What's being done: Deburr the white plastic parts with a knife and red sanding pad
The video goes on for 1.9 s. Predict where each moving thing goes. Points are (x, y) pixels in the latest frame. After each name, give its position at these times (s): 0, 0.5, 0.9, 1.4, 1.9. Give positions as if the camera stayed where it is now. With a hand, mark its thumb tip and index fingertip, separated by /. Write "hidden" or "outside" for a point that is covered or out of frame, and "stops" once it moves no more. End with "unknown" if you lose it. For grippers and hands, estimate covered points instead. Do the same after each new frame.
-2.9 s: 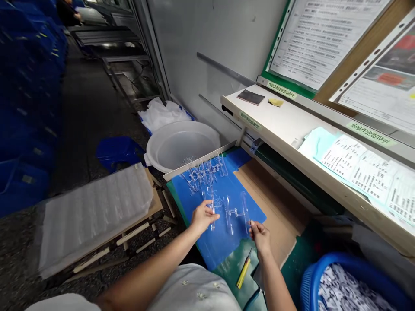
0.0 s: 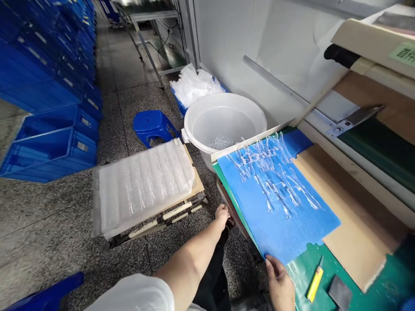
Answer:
wooden drawer: hidden (217, 217) (214, 216) (223, 209) hidden
black smartphone with pink strap: hidden (228, 217) (225, 218) (291, 234) hidden
right hand: (268, 261)/(266, 259) (231, 234)/(232, 226) (233, 222)/(231, 214) (318, 253)/(318, 239) unknown

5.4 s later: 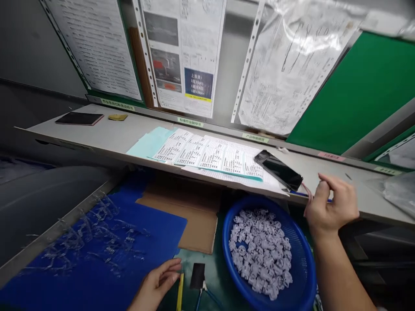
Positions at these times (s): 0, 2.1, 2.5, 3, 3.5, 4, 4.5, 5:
black smartphone with pink strap: (278, 170) (277, 162) (278, 165) (285, 169) stops
white plastic part: hidden hidden hidden hidden (228, 261) outside outside outside
yellow utility knife: (180, 292) (180, 292) (180, 292) (180, 292) (180, 292) (180, 292) (189, 278) (205, 306)
right hand: (318, 187)/(318, 175) (274, 171)/(287, 152) (275, 174)/(285, 156) (261, 225)/(260, 220) (230, 261)/(229, 246) outside/(163, 310) (179, 278)/(179, 284) (183, 300)/(184, 298)

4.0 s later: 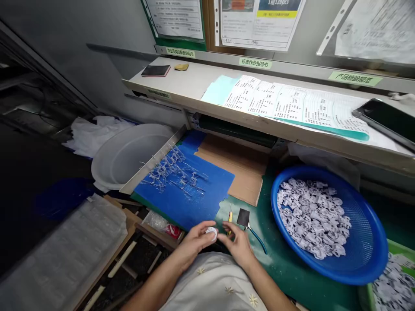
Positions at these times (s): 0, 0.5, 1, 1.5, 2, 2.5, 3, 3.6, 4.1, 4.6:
white plastic part: (211, 233) (198, 213) (249, 222) (259, 211) (259, 221) (263, 215) (272, 215) (274, 201) (273, 198) (274, 196)
yellow utility knife: (230, 222) (237, 212) (271, 234) hidden hidden hidden (280, 212) (284, 206) stops
left hand: (214, 233)/(216, 225) (188, 215)/(205, 202) (254, 245)/(265, 201) (252, 221)/(265, 197) (253, 229)/(268, 208) (260, 243)/(269, 201) (271, 244)/(278, 203) (277, 231)/(278, 189) (276, 223)/(271, 189) (279, 224)/(265, 190)
right hand: (222, 233)/(221, 223) (232, 209)/(231, 213) (256, 216)/(250, 218) (291, 217)/(275, 201) (273, 218)/(257, 206) (289, 212)/(276, 201) (268, 224)/(286, 215) (274, 207)/(287, 216) (274, 200)/(282, 211) (272, 200)/(278, 216)

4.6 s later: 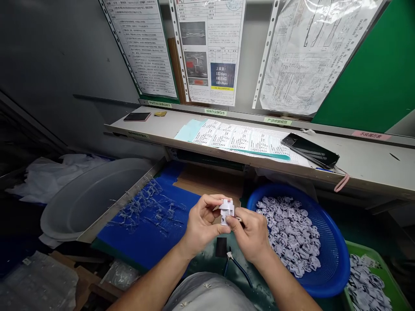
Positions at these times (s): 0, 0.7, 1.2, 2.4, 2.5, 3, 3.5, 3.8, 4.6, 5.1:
yellow utility knife: (238, 218) (236, 216) (234, 214) (239, 209) (240, 214) (255, 213) (241, 209) (243, 203) (250, 214) (248, 225)
left hand: (232, 234)/(220, 207) (230, 232)/(224, 205) (219, 220)/(231, 207) (222, 214)/(236, 206) (221, 211)/(234, 205) (217, 199)/(233, 202) (222, 206)/(230, 198) (218, 198)/(231, 197) (235, 223)/(229, 192) (237, 229)/(226, 186)
right hand: (228, 216)/(237, 230) (223, 222)/(238, 227) (224, 234)/(243, 216) (229, 225)/(245, 213) (229, 224)/(247, 217) (231, 214)/(245, 211) (230, 216)/(248, 213) (232, 210)/(250, 211) (233, 219)/(253, 220) (232, 226)/(249, 227)

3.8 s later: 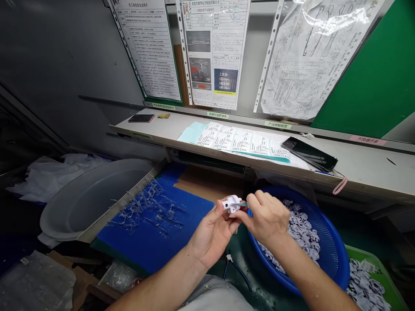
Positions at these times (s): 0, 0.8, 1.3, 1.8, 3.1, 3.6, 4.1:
white plastic part: (232, 204) (230, 207) (232, 211) (233, 211) (223, 198) (227, 204) (228, 203)
yellow utility knife: (244, 204) (251, 214) (249, 225) (253, 219) (240, 208) (239, 211) (242, 205)
left hand: (221, 198)/(233, 198) (236, 222)/(231, 192) (238, 228)/(229, 186) (239, 230)/(229, 185) (223, 202)/(224, 193) (227, 209)/(228, 198) (229, 208)/(230, 199)
right hand: (234, 210)/(251, 212) (235, 219)/(254, 220) (233, 225)/(250, 227) (233, 229)/(253, 223) (240, 211)/(243, 220) (228, 216)/(246, 219) (231, 214)/(248, 219)

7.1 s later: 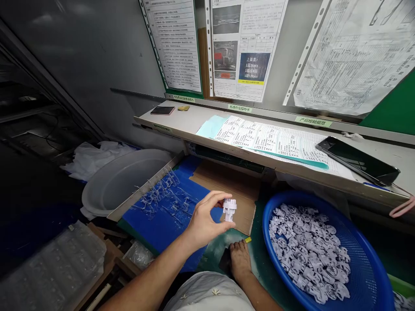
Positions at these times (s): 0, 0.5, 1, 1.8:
white plastic part: (230, 209) (229, 212) (241, 223) (244, 224)
red and black sanding pad: (226, 260) (249, 235) hidden hidden
left hand: (234, 223)/(233, 199) (232, 225)/(234, 201) (238, 231)/(249, 210) (252, 248)/(249, 211)
right hand: (233, 258)/(230, 250) (253, 227)/(251, 230) (251, 241)/(249, 229) (265, 208)/(274, 224)

